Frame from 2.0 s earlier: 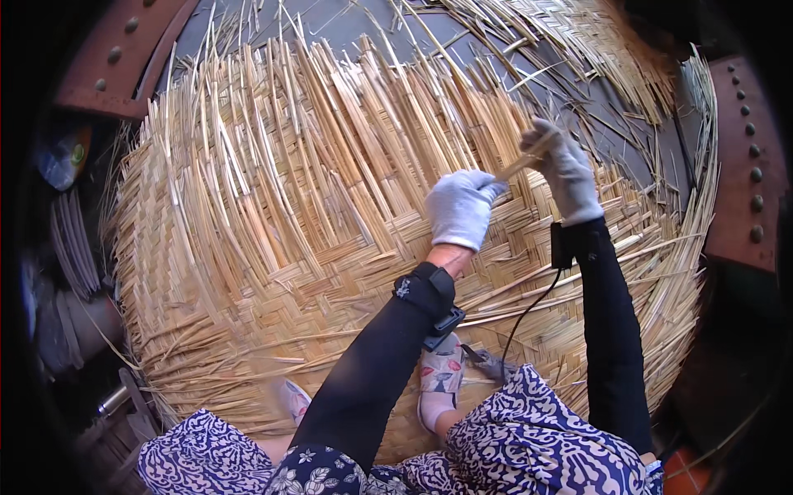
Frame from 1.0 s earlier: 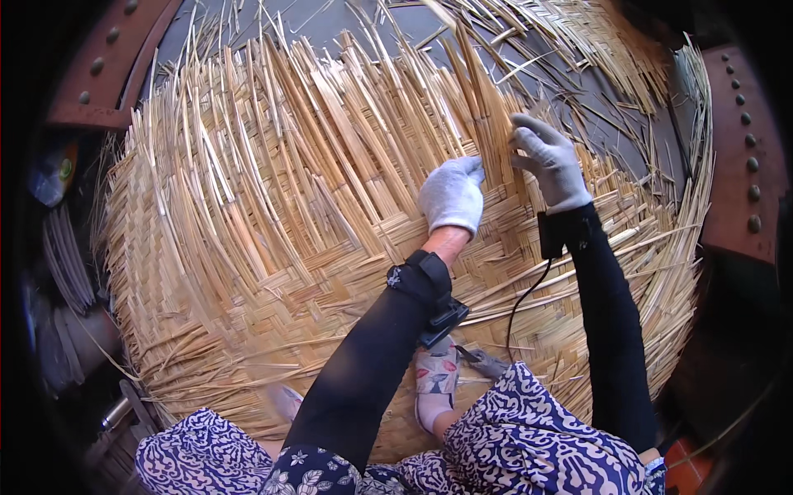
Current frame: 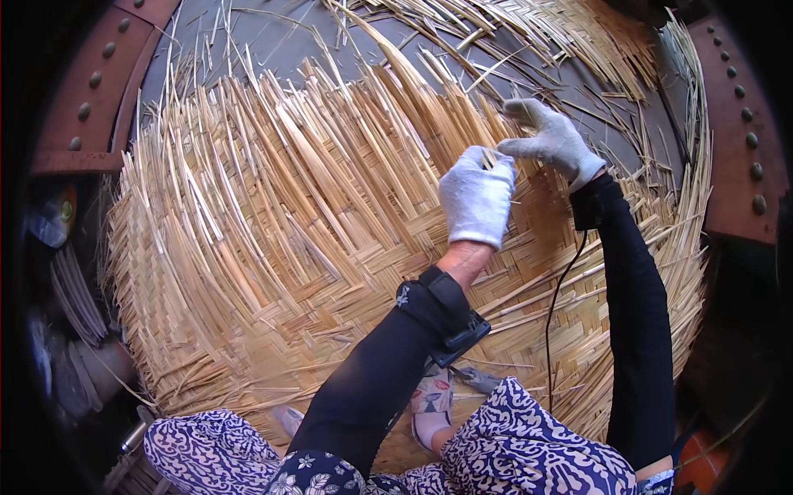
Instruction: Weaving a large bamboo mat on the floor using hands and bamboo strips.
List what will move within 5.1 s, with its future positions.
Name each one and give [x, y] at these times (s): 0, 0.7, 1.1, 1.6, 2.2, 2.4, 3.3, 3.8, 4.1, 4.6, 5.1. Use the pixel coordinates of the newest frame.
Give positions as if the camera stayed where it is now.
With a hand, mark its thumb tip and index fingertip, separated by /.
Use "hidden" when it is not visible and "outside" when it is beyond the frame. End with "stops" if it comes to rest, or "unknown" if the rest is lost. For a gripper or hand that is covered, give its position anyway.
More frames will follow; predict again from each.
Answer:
left hand: [503, 160]/[501, 167] [466, 164]/[476, 155] [472, 271]/[472, 272] [434, 270]/[435, 246] [374, 306]/[385, 301] [349, 327]/[363, 318] [334, 352]/[327, 345] [341, 332]/[340, 327] [312, 337]/[326, 335] [288, 359]/[305, 357] [292, 358]/[308, 356]
right hand: [501, 145]/[508, 112] [516, 152]/[524, 144] [503, 160]/[508, 138] [514, 161]/[516, 106] [447, 118]/[459, 100] [391, 98]/[407, 82] [710, 305]/[700, 273] [730, 388]/[743, 385] [710, 384]/[709, 364] [565, 384]/[567, 388] [572, 384]/[572, 384]

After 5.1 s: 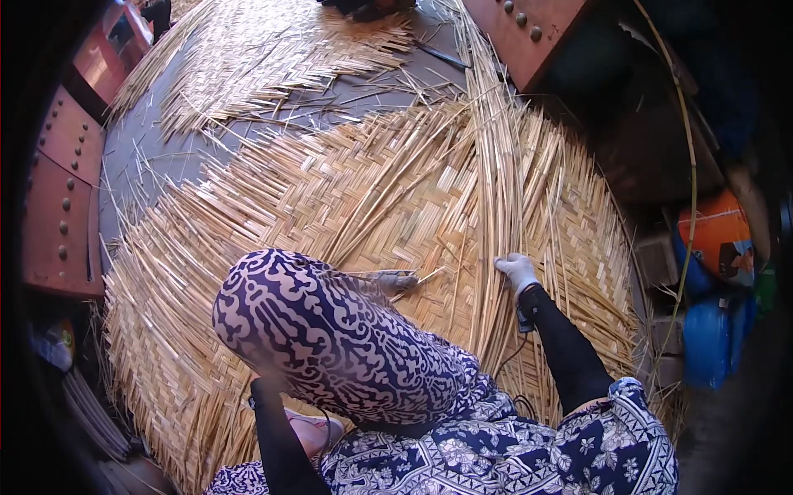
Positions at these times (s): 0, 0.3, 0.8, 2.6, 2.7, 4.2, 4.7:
long bamboo strip: hidden hidden [485, 238] [489, 230] [488, 229] [217, 210] [170, 192]
left hand: [256, 345]/[268, 341] [258, 340]/[270, 335] [259, 338]/[270, 333] [267, 333]/[276, 327] [267, 334]/[275, 327] [238, 215]/[257, 192] [112, 238]/[119, 215]
right hand: [496, 259]/[500, 261] [489, 263]/[500, 256] [487, 274]/[486, 276] [483, 253]/[487, 259] [477, 255]/[484, 260] [381, 307]/[360, 277] [469, 37]/[470, 23]

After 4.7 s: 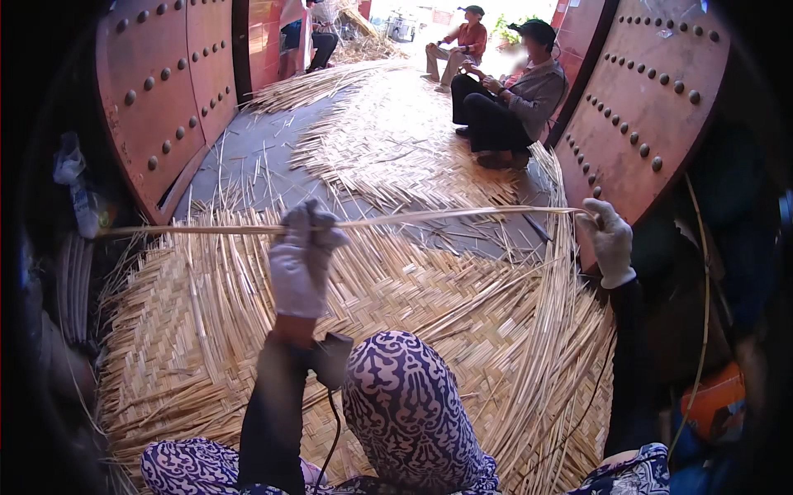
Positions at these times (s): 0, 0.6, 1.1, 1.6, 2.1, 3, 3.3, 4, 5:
long bamboo strip: [353, 224] [301, 216] [280, 294] [220, 352] [226, 362] [260, 339] [287, 335] [280, 339] [277, 337]
left hand: [295, 214]/[312, 205] [119, 278]/[120, 264] unknown
right hand: [574, 228]/[578, 217] [523, 194]/[523, 189] [460, 271]/[457, 268] [424, 284]/[421, 279] [373, 300]/[369, 294] [366, 299]/[362, 289] [357, 302]/[351, 297] [366, 300]/[370, 300] [397, 255]/[394, 254]

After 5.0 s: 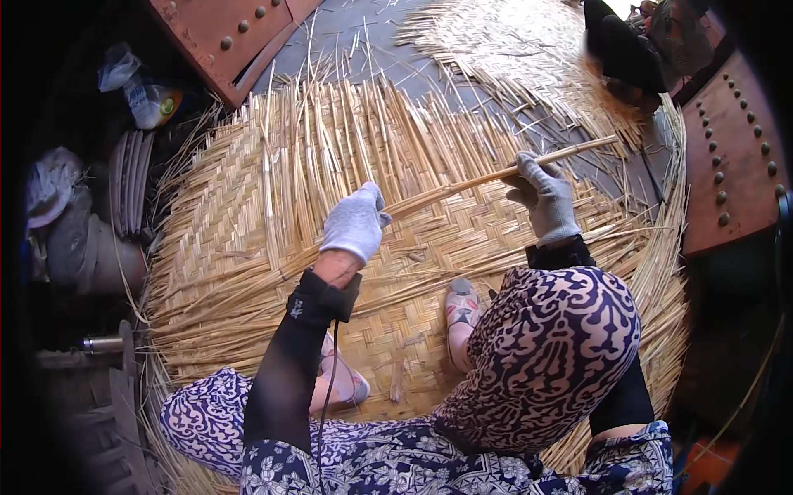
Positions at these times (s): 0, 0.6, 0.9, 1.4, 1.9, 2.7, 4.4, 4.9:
long bamboo strip: [353, 231] [360, 248] [372, 243] [344, 237] [330, 242] [317, 222] [245, 222] [251, 211]
left hand: [383, 217]/[372, 208] [401, 235]/[390, 236] [420, 223]/[411, 236] [373, 222]/[357, 231] [347, 242]/[339, 244] [332, 231]/[322, 227] [255, 228]/[261, 234] [265, 223]/[266, 232]
right hand: [523, 161]/[518, 158] [512, 176]/[516, 165] [494, 201]/[470, 190] [480, 179]/[481, 168] [486, 169]/[484, 153] [490, 116]/[477, 99] [380, 185]/[383, 190] [368, 185]/[375, 190]

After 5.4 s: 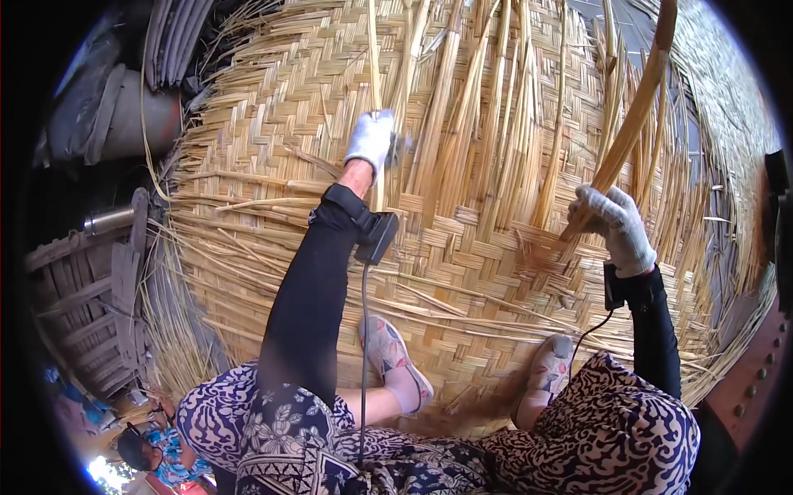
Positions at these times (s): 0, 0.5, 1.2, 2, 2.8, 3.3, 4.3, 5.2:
long bamboo strip: [377, 105] [376, 119] [411, 115] [432, 109] [487, 125] [468, 161] [478, 166] [526, 190]
left hand: [393, 109]/[398, 121] [400, 137]/[398, 136] [429, 129]/[444, 136] [439, 134]/[447, 130] [472, 151]/[474, 154] [396, 143]/[398, 139] [411, 165]/[403, 146] [376, 147]/[352, 150]
right hand: [591, 188]/[581, 190] [559, 168]/[554, 168] [555, 131]/[532, 135] [562, 154]/[539, 143] [602, 56]/[570, 47] [615, 195]/[615, 188] [592, 180]/[597, 179] [569, 195]/[576, 200]

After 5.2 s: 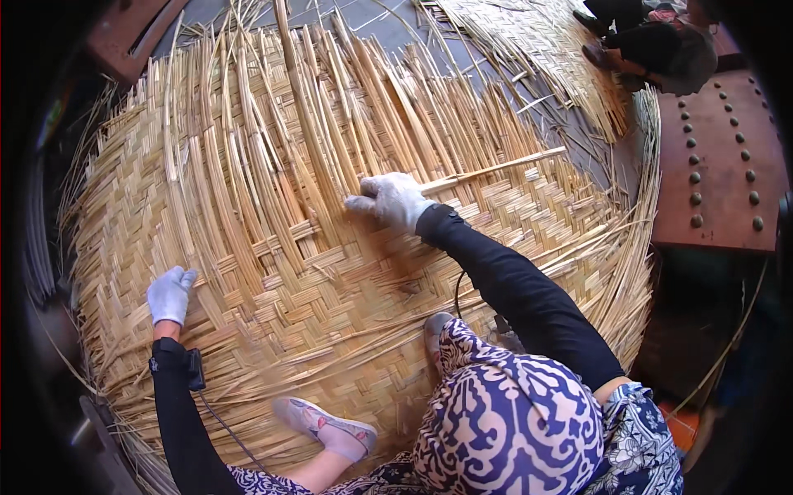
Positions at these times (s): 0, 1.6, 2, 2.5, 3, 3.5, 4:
long bamboo strip: [310, 228] [239, 275] [257, 263] stops
left hand: [192, 273]/[180, 286] [204, 265]/[187, 247] [204, 254]/[173, 238] [217, 242]/[193, 241] [208, 249]/[187, 238] [235, 245]/[218, 244] [239, 219]/[235, 234]
right hand: [348, 204]/[366, 199] [362, 320]/[339, 287] [440, 323]/[426, 288] [498, 343]/[490, 313] [483, 332]/[470, 310] [541, 184]/[525, 184] [535, 182]/[518, 181]

